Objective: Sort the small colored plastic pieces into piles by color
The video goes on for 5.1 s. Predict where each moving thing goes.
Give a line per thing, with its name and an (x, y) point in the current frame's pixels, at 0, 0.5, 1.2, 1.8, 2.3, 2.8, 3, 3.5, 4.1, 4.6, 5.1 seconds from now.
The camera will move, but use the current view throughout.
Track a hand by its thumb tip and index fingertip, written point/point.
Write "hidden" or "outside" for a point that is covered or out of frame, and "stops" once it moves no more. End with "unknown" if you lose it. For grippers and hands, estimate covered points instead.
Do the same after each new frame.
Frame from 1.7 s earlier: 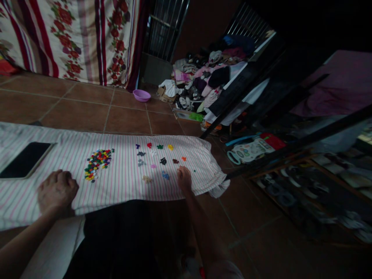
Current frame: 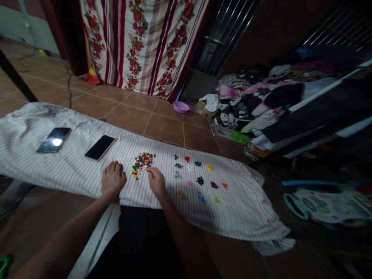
small red plastic piece: hidden hidden hidden hidden hidden hidden hidden (151, 159) (154, 158) (185, 160) (187, 158)
right hand: (150, 173)/(145, 170) (132, 181)/(128, 173) (158, 155)/(153, 152) (155, 160)/(149, 155) unknown

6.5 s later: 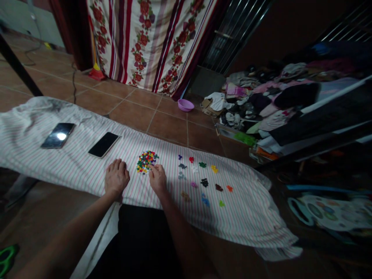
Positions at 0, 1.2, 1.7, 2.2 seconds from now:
right hand: (152, 171)/(148, 166) (154, 168)/(151, 167) (155, 170)/(151, 166) (158, 168)/(156, 169)

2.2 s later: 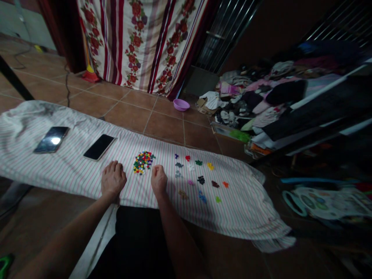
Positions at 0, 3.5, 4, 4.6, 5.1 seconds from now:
left hand: (122, 171)/(123, 166) (122, 171)/(123, 165) (121, 170)/(122, 165) (128, 173)/(128, 163) (129, 172)/(128, 164)
right hand: (155, 168)/(154, 169) (217, 164)/(213, 161) (162, 171)/(157, 167) (147, 179)/(143, 170) (144, 176)/(141, 169)

